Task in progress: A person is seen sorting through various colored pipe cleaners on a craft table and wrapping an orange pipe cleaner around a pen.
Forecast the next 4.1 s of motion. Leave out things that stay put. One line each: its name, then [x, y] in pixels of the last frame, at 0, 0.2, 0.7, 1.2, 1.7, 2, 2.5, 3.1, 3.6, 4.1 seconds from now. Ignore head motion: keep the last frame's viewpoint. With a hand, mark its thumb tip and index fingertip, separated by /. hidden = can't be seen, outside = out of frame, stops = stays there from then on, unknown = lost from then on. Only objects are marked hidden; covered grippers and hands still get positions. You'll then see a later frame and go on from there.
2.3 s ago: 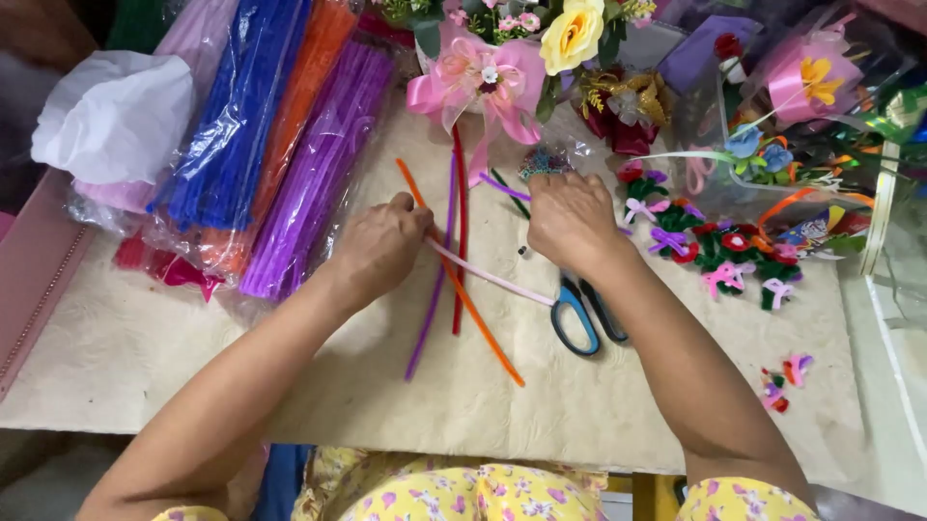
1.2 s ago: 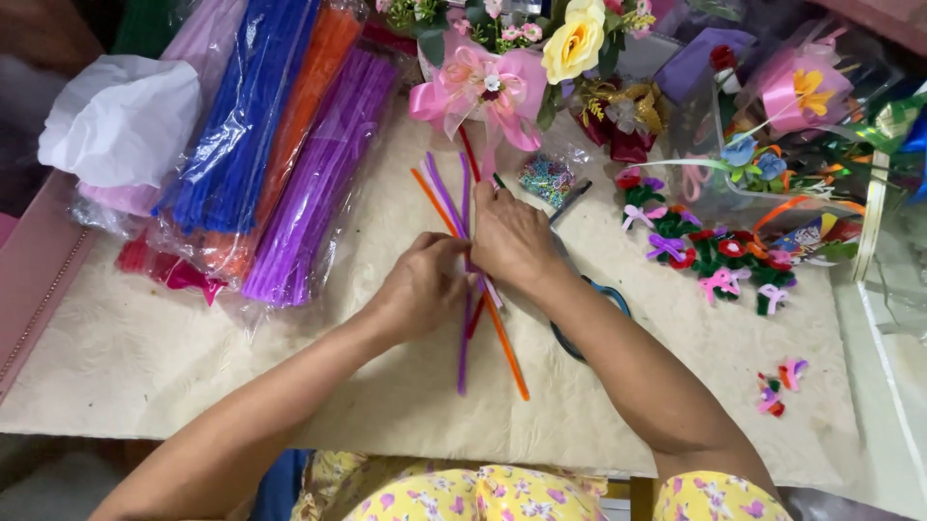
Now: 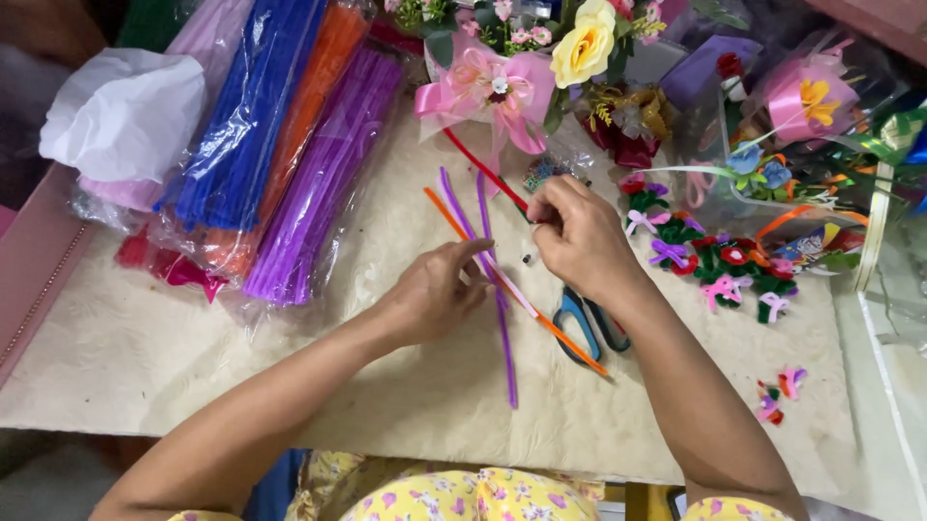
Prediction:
red pipe cleaner: [532, 217] [523, 242] [488, 253] [495, 253] [507, 256] stops
short purple pipe cleaner: [461, 214] [476, 231] stops
blue-handled scissors: [578, 308] [578, 308] [578, 308] [578, 308] [598, 288] [614, 293] [645, 282] [662, 286] stops
crumpled white tissue: [125, 116] [125, 116] [125, 116] [125, 116] [125, 116] [125, 116] [125, 116] [182, 99] [189, 111] [209, 108]
left hand: [481, 287]/[489, 244] [430, 265]/[437, 221] [77, 58]/[92, 29] [136, 114]/[133, 86] [134, 75]/[109, 65] [112, 69]/[94, 29] [149, 58]/[148, 26] [147, 59]/[99, 43] [158, 86]/[130, 59] [176, 40]/[166, 10]
right hand: [546, 230]/[536, 220] [531, 256]/[522, 242] [506, 271]/[493, 261] [504, 271]/[496, 262] [579, 292]/[583, 257] [598, 289]/[598, 255] [628, 283]/[621, 255] [599, 233]/[585, 216] [596, 229]/[585, 208] [585, 231]/[571, 210]

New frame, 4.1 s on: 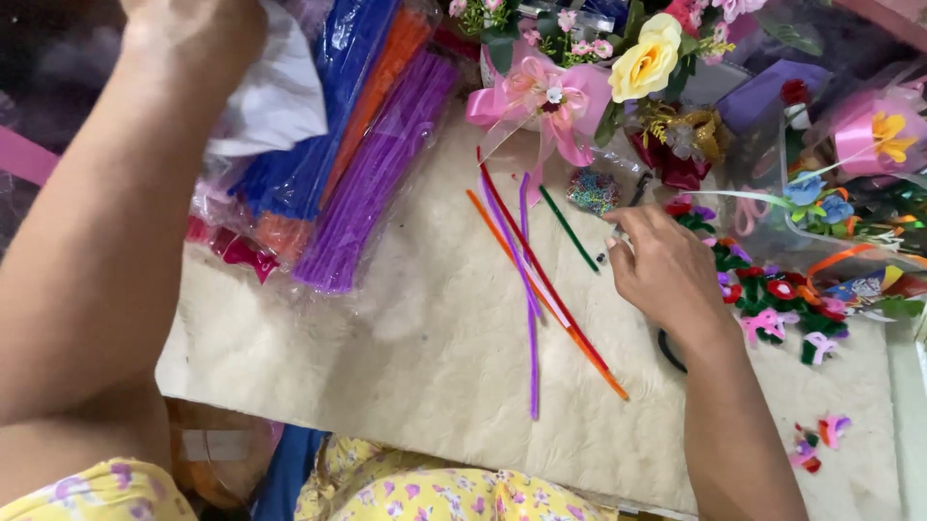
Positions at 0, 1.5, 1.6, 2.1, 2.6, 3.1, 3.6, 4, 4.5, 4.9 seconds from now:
crumpled white tissue: [268, 94] [150, 236] [149, 239] [140, 252] stops
pack of green pipe cleaners: [231, 12] [231, 12] [231, 12] [196, 74] [206, 64] [234, 47] [245, 64] [264, 61] [275, 66] [274, 57]
long green pipe cleaner: hidden hidden hidden hidden hidden hidden hidden [262, 230] [585, 173] [550, 175]
left hand: [243, 29]/[238, 1] [145, 190]/[143, 185] [173, 182]/[164, 161] [145, 168]/[146, 149] [157, 167]/[148, 144] [164, 166]/[167, 172] [210, 202]/[211, 210] [246, 171]/[255, 136] [286, 113]/[276, 83] [285, 91]/[266, 57]
right hand: [617, 245]/[604, 222] [586, 252]/[575, 231] [582, 255]/[571, 232] [572, 251]/[561, 228] [429, 214]/[417, 193] [235, 170]/[176, 149] [215, 219]/[180, 161] [238, 226]/[228, 182] [785, 277]/[658, 238] [551, 319]/[550, 293]

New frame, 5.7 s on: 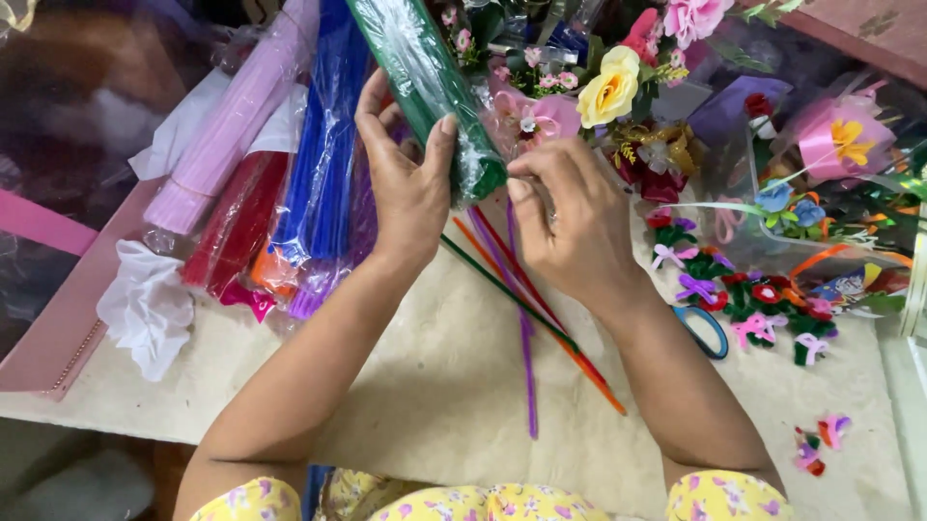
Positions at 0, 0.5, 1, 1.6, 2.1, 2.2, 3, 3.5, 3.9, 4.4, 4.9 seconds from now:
pack of green pipe cleaners: [424, 84] [405, 77] [426, 89] [442, 93] [442, 94] [439, 93] [444, 90] [439, 74] [416, 73] [376, 104] [217, 81]
long green pipe cleaner: hidden hidden hidden [507, 175] [503, 176] [501, 176] [509, 198] [507, 197] [535, 242] [548, 289] [530, 286]
left hand: [449, 116]/[387, 75] [446, 117]/[365, 76] [474, 130]/[428, 84] [474, 133]/[406, 77] [480, 133]/[398, 66] [476, 133]/[394, 68] [474, 127]/[420, 82] [474, 130]/[412, 81] [446, 112]/[398, 69] [391, 140]/[351, 75] [204, 184]/[161, 79]
right hand: [519, 179]/[515, 172] [506, 163]/[505, 167] [519, 165]/[520, 180] [522, 184]/[524, 188] [514, 182]/[526, 191] [513, 185]/[523, 195] [521, 225]/[527, 238] [512, 211]/[515, 245] [595, 336]/[620, 358] [625, 383]/[644, 403] [563, 348]/[562, 308]

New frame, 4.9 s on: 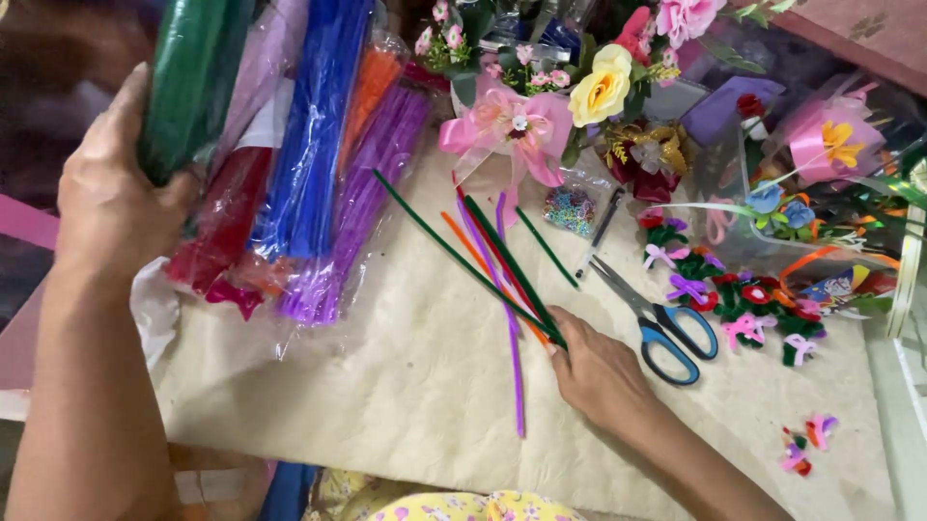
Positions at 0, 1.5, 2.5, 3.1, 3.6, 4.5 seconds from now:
pack of green pipe cleaners: [200, 72] [250, 134] stops
long green pipe cleaner: [520, 285] [567, 350] stops
pack of pink pipe cleaners: [261, 72] [342, 114] [366, 138] [381, 102] [402, 111] [414, 115]
white paper sheet: [265, 119] [357, 182] [336, 185] [341, 196] stops
left hand: [186, 178]/[141, 69] [283, 163]/[276, 92] [486, 200]/[479, 198] [508, 234]/[479, 192] [503, 243]/[468, 187] [492, 246]/[464, 188]
right hand: [552, 347]/[552, 307] [547, 260]/[533, 215] [512, 248]/[523, 197] [528, 245]/[532, 225] [522, 251]/[533, 240] [506, 251]/[516, 247]

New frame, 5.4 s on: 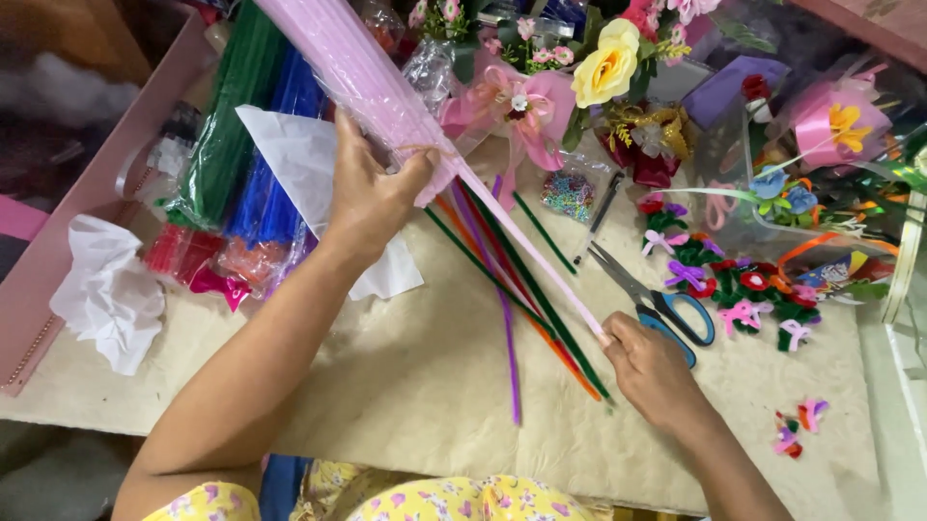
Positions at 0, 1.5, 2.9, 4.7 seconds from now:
pack of pink pipe cleaners: [362, 80] [435, 88] [167, 66] [134, 86]
long pink pipe cleaners: [524, 245] [570, 280] stops
long pink pipe cleaners: hidden [493, 228] [561, 263] [579, 282]
left hand: [428, 148]/[375, 87] [488, 210]/[434, 109] [187, 130]/[116, 51] [363, 231]/[365, 207]
right hand: [602, 339]/[611, 354] [505, 232]/[503, 242] [618, 365]/[635, 383] unknown

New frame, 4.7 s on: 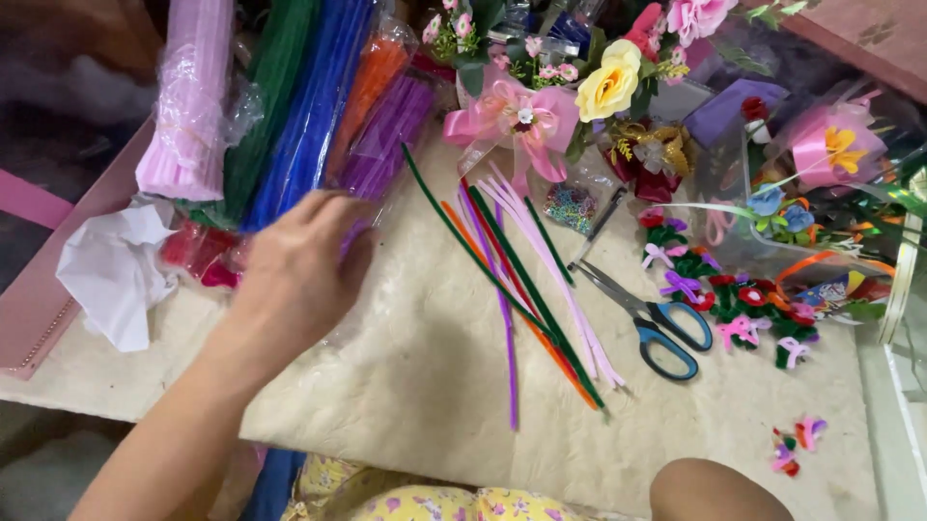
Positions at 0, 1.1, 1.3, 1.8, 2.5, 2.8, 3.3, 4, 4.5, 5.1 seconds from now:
pack of orange pipe cleaners: [362, 109] [365, 142] [440, 204] [519, 127] [452, 112] [445, 96] [424, 95] [429, 96] stops
left hand: [368, 231]/[370, 208] [297, 151]/[313, 130] [362, 211]/[383, 188] [471, 145]/[431, 151] [468, 111]/[481, 128] [491, 109]/[470, 118] [498, 116]/[461, 113] [484, 115]/[455, 114] [467, 93]/[438, 100] [494, 127]/[444, 118]

